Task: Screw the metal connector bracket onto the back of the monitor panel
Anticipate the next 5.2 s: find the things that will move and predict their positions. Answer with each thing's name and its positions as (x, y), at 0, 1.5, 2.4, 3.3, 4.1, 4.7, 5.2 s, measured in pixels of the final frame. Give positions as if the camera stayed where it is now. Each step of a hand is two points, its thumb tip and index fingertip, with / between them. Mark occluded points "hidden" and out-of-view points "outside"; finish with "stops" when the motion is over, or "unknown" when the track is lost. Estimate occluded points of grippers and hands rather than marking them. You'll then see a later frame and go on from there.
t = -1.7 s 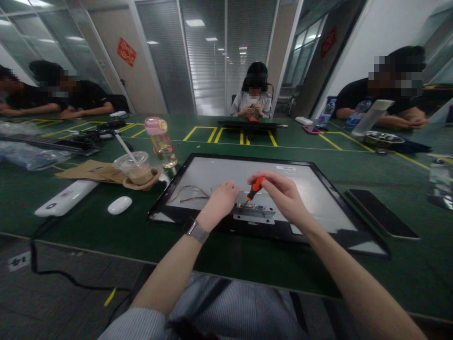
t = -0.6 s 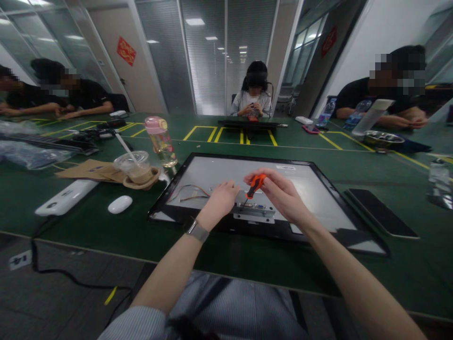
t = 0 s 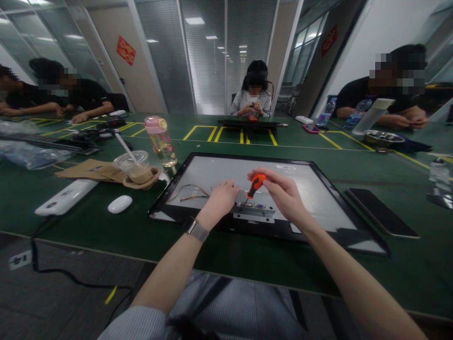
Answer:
right hand: (263, 181)/(254, 172) (265, 180)/(254, 177) (262, 182)/(256, 180) (262, 182)/(252, 171) (258, 186)/(254, 181) stops

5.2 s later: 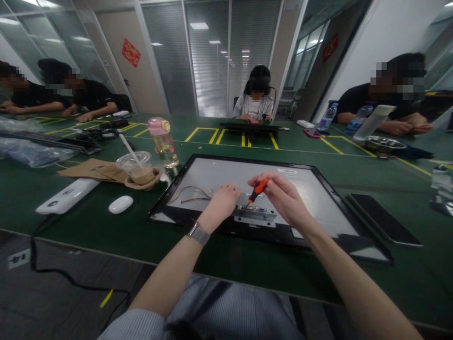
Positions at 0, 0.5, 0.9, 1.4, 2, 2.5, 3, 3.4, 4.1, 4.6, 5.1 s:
orange and black screwdriver: (256, 193) (259, 194) (258, 192) (257, 191) (258, 191) (258, 190) (257, 191) (259, 192) (256, 190) (278, 187) (273, 188)
right hand: (267, 183)/(258, 183) (257, 190)/(258, 185) (269, 181)/(259, 183) (267, 181)/(257, 179) (265, 182)/(258, 172) (269, 180)/(260, 178) (268, 182)/(258, 179) (259, 188)/(258, 181) (263, 186)/(254, 171) (273, 177)/(278, 169) (269, 179)/(271, 174)

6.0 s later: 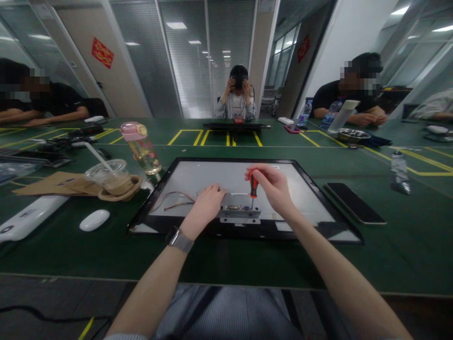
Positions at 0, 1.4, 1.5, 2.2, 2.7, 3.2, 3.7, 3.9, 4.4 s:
right hand: (253, 172)/(248, 172) (259, 168)/(249, 175) (260, 168)/(251, 170) (260, 166)/(253, 176) (252, 175)/(254, 176) (258, 171)/(252, 172) (252, 176)/(252, 178) (260, 169)/(250, 170) (262, 166)/(255, 170)

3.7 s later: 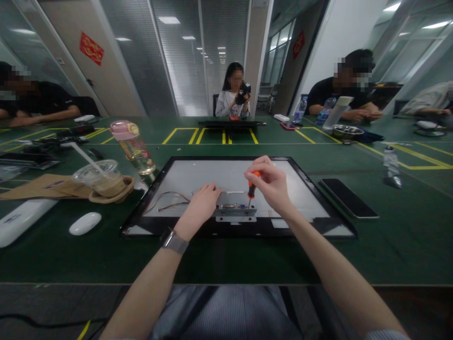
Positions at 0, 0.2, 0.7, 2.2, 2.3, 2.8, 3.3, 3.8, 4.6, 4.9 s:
right hand: (246, 174)/(246, 176) (254, 167)/(244, 168) (256, 164)/(249, 168) (249, 170)/(247, 174) (257, 166)/(246, 172) (249, 172)/(247, 174) (252, 170)/(246, 172) (251, 169)/(248, 172) (249, 177)/(257, 175) (253, 168)/(251, 168)

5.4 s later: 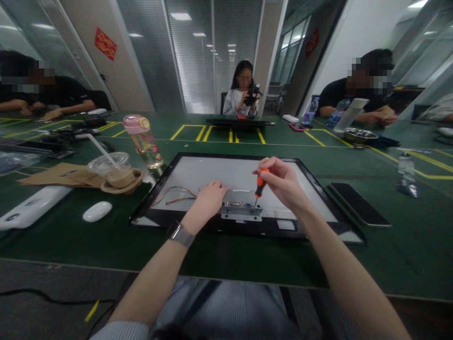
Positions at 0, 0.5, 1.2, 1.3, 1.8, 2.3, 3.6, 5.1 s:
right hand: (260, 173)/(264, 172) (265, 166)/(261, 170) (265, 167)/(261, 171) (266, 164)/(262, 167) (268, 161)/(263, 167) (266, 157)/(262, 171) (270, 159)/(264, 173) (265, 177)/(259, 170)

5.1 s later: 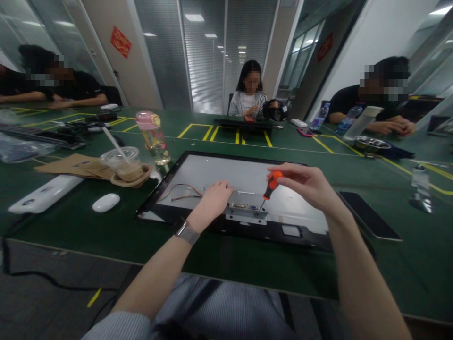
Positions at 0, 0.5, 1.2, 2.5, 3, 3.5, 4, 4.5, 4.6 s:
right hand: (274, 180)/(268, 173) (275, 186)/(269, 172) (270, 190)/(264, 177) (268, 186)/(266, 170) (273, 189)/(266, 176) (273, 189)/(266, 175) (271, 184)/(269, 169) (271, 191)/(267, 177) (274, 190)/(267, 180)

